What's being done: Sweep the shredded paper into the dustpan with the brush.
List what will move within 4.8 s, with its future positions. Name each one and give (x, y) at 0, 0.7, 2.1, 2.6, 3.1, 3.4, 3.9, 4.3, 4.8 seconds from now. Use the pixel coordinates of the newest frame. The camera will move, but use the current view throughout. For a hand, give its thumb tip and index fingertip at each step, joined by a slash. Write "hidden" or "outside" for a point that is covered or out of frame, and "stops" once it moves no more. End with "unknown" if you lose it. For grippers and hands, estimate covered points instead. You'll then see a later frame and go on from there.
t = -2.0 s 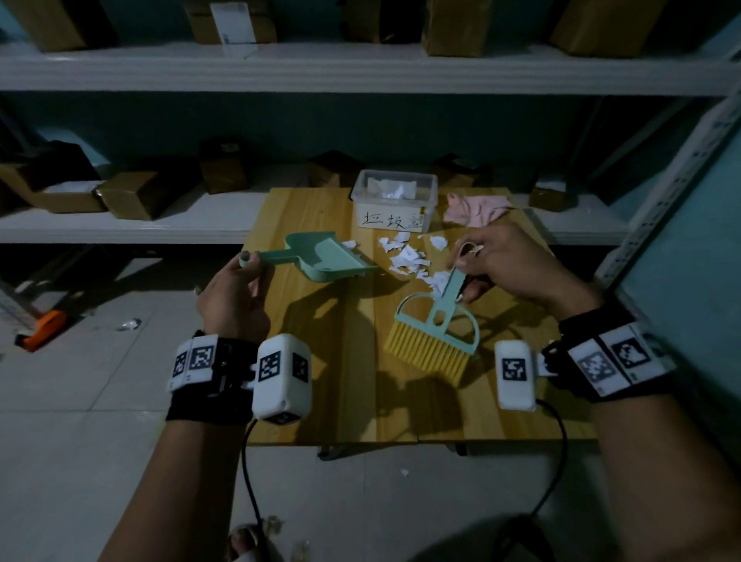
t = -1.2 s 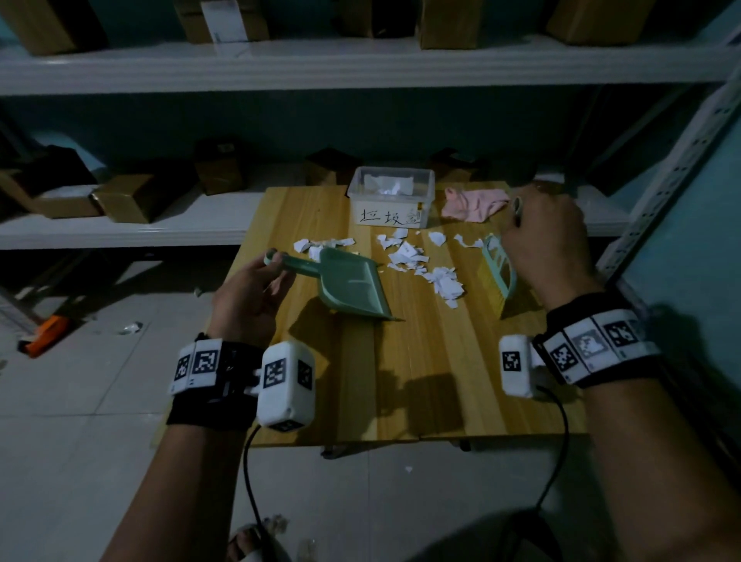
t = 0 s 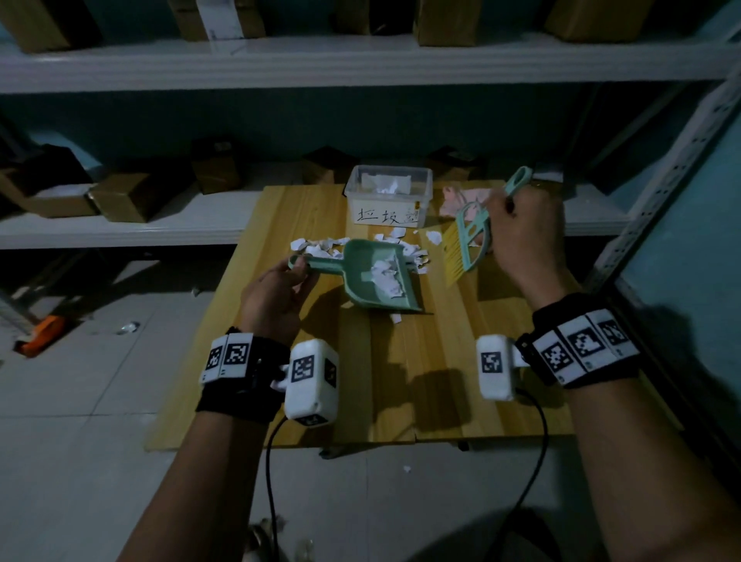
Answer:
mint green dustpan: (373, 275) (393, 205) (410, 164) (400, 168) (391, 171) (348, 240) (319, 251) (316, 279) (330, 279)
green brush with yellow bristles: (469, 240) (467, 244) (475, 232) (471, 235) (467, 237) (427, 263) (404, 289) (416, 280) (468, 228)
white shredded paper scraps: (387, 277) (406, 202) (402, 248) stops
left hand: (300, 263)/(304, 253) (320, 215)/(322, 213) (389, 126)/(371, 131) unknown

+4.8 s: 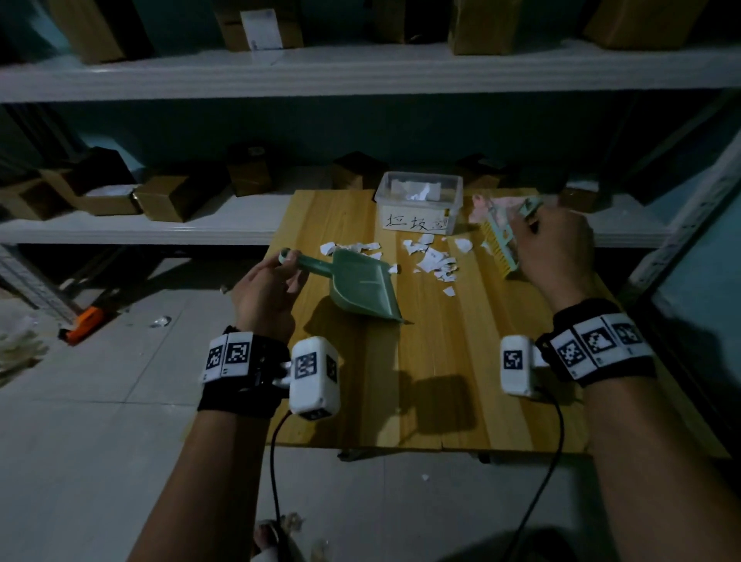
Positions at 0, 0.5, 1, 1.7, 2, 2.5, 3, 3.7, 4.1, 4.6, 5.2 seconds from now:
mint green dustpan: (360, 284) (386, 282) (400, 277) (390, 286) (407, 285) (400, 286) (387, 282) (401, 277) (404, 260) (412, 239) (422, 253)
green brush with yellow bristles: (501, 238) (440, 250) (436, 261) (461, 264) (432, 231) (451, 246) (443, 250) (443, 246) (488, 233) (523, 219) (506, 240)
white shredded paper scraps: (434, 261) (430, 265) (412, 267) (424, 273) (425, 278) (409, 272) (398, 271) (402, 272) (403, 255) (405, 237) (416, 249)
left hand: (293, 257)/(292, 248) (320, 259)/(318, 251) (338, 260)/(336, 253) (322, 258)/(323, 250) (343, 265)/(343, 257) (332, 264)/(334, 257) (320, 263)/(320, 256) (334, 262)/(335, 257) (328, 264)/(331, 255) (343, 248)/(342, 242) (351, 265)/(358, 256)
right hand: (516, 209)/(522, 230) (449, 249)/(457, 273) (447, 235)/(446, 260) (461, 228)/(461, 253) (422, 237)/(423, 241) (461, 207)/(458, 223) (449, 249)/(453, 268) (450, 220)/(446, 234) (520, 199)/(518, 199) (572, 186)/(561, 197) (543, 203)/(526, 202)

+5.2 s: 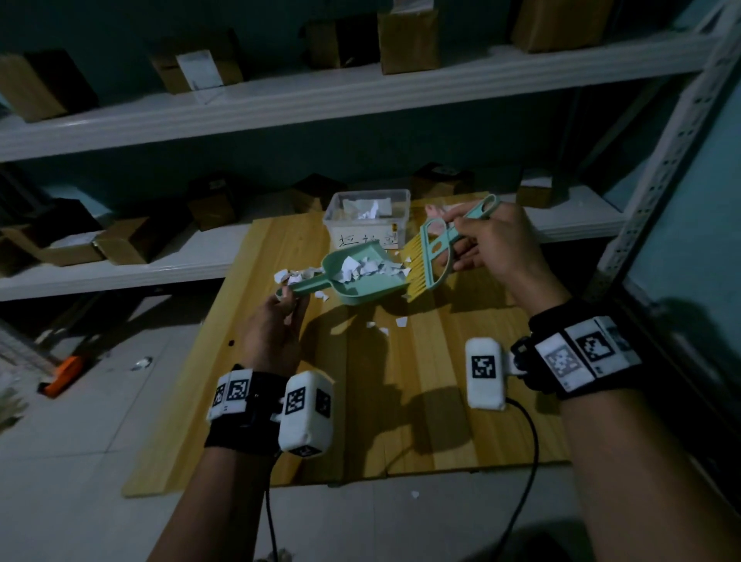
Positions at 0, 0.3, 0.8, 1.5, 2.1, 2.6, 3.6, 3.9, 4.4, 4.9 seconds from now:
mint green dustpan: (360, 273) (351, 278) (335, 281) (325, 281) (319, 283) (325, 284) (325, 285) (329, 283) (331, 283) (335, 287)
green brush with yellow bristles: (432, 254) (403, 257) (392, 261) (379, 275) (373, 280) (394, 278) (380, 286) (406, 284) (395, 279) (383, 259)
white shredded paper scraps: (365, 268) (357, 272) (339, 275) (329, 276) (323, 277) (328, 278) (328, 279) (330, 277) (334, 278) (338, 282)
left hand: (290, 295)/(295, 285) (286, 295)/(291, 284) (268, 298)/(275, 292) (262, 299)/(265, 294) (262, 296)/(264, 291) (257, 298)/(259, 292) (267, 299)/(268, 294) (266, 298)/(268, 293) (267, 296)/(270, 293) (275, 298)/(277, 292)
right hand: (460, 215)/(446, 214) (442, 218)/(424, 218) (425, 226)/(407, 224) (406, 237)/(389, 236) (408, 234)/(388, 236) (417, 238)/(400, 239) (411, 239)/(392, 242) (418, 241)/(405, 246) (417, 235)/(401, 238) (417, 221)/(400, 214)

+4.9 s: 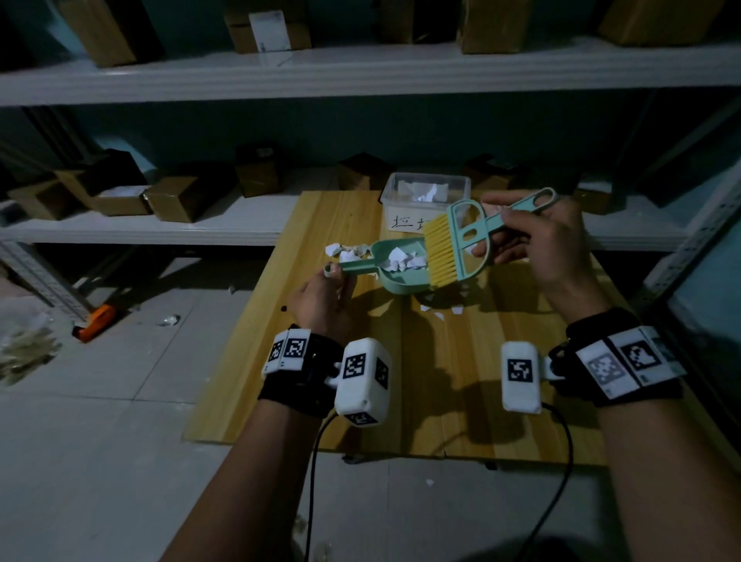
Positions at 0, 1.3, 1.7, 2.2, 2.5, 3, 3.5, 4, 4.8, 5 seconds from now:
mint green dustpan: (401, 265) (406, 264) (405, 265) (406, 266) (407, 266) (405, 264) (407, 267) (402, 257) (435, 160) (437, 165)
green brush with yellow bristles: (462, 241) (481, 240) (479, 241) (481, 245) (484, 238) (494, 228) (499, 227) (500, 224) (536, 228) (554, 227)
white shredded paper scraps: (404, 261) (407, 258) (407, 260) (407, 261) (408, 260) (406, 258) (408, 264) (398, 252) (440, 252) (440, 252)
left hand: (340, 268)/(341, 263) (339, 270)/(341, 265) (341, 268)/(342, 266) (338, 268)/(341, 264) (342, 270)/(342, 264) (342, 270)/(344, 265) (343, 269)/(343, 265) (335, 267)/(338, 262) (386, 131)/(375, 136) (409, 118)/(396, 120)
right hand: (507, 206)/(487, 197) (522, 206)/(505, 202) (517, 207)/(501, 203) (516, 209)/(502, 203) (523, 205)/(510, 200) (534, 198)/(520, 193) (540, 199)/(526, 193) (545, 199)/(530, 191) (575, 190)/(564, 193) (593, 189)/(579, 192)

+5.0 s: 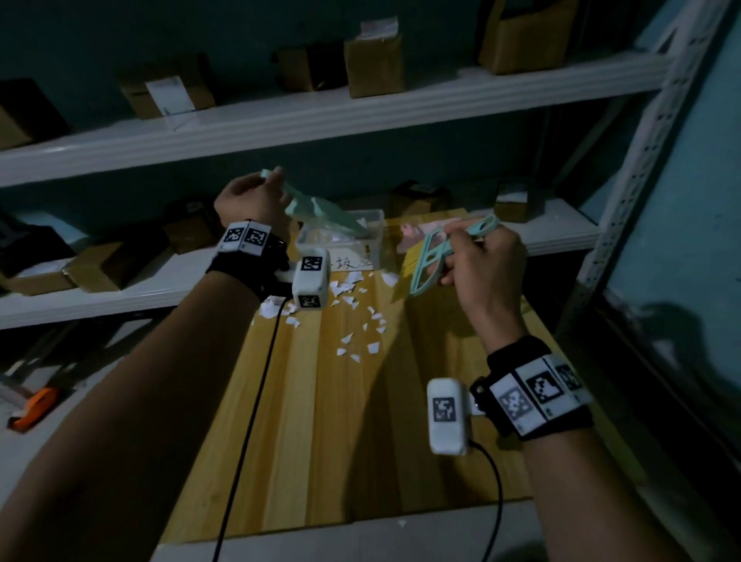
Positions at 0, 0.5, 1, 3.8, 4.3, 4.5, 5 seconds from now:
mint green dustpan: (322, 212) (332, 194) (335, 198) hidden hidden (335, 328) (309, 339)
green brush with yellow bristles: (428, 262) (453, 259) (462, 279) (548, 404) (459, 337) (490, 340) (478, 355)
white shredded paper scraps: (350, 290) (350, 290) (350, 290) (518, 398) (443, 348) stops
left hand: (282, 173)/(270, 176) (296, 139)/(285, 144) (265, 173)/(262, 177) unknown
right hand: (453, 222)/(445, 226) (477, 222)/(469, 227) (474, 231)/(468, 247) (518, 352)/(552, 361) (460, 290)/(471, 311) (488, 286)/(499, 308) (449, 310)/(467, 324)

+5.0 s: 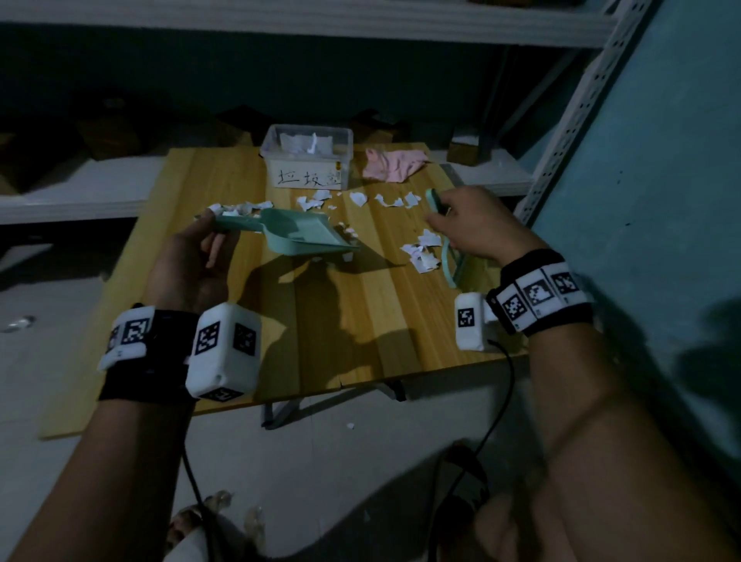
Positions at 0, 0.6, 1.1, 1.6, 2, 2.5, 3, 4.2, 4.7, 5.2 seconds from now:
mint green dustpan: (299, 232) (261, 240) (233, 222) (205, 212) (215, 220) (237, 239) (249, 243) (297, 242) (290, 217) (285, 131)
green brush with yellow bristles: (449, 255) (362, 224) (349, 221) (290, 260) (317, 250) (386, 195) (400, 194) (334, 218) (398, 169) (407, 175)
white shredded paper scraps: (423, 251) (358, 244) (300, 198) (300, 198) (300, 198) (300, 198) (300, 198) (310, 242) (295, 219) (299, 132)
left hand: (212, 213)/(213, 211) (177, 219)/(180, 216) (130, 214)/(135, 214) (97, 211)/(100, 219) (110, 211)/(113, 213) (141, 212)/(146, 213) (161, 210)/(163, 209) (229, 222)/(227, 217) (199, 222)/(205, 218) (179, 110)/(193, 130)
right hand: (429, 214)/(441, 230) (340, 200)/(345, 204) (369, 151)/(367, 174) (315, 198)/(315, 203) (332, 197)/(332, 204) (420, 129)/(417, 148) (402, 182)/(413, 201) (353, 159)/(347, 184) (461, 135)/(439, 148) (467, 136)/(444, 151)

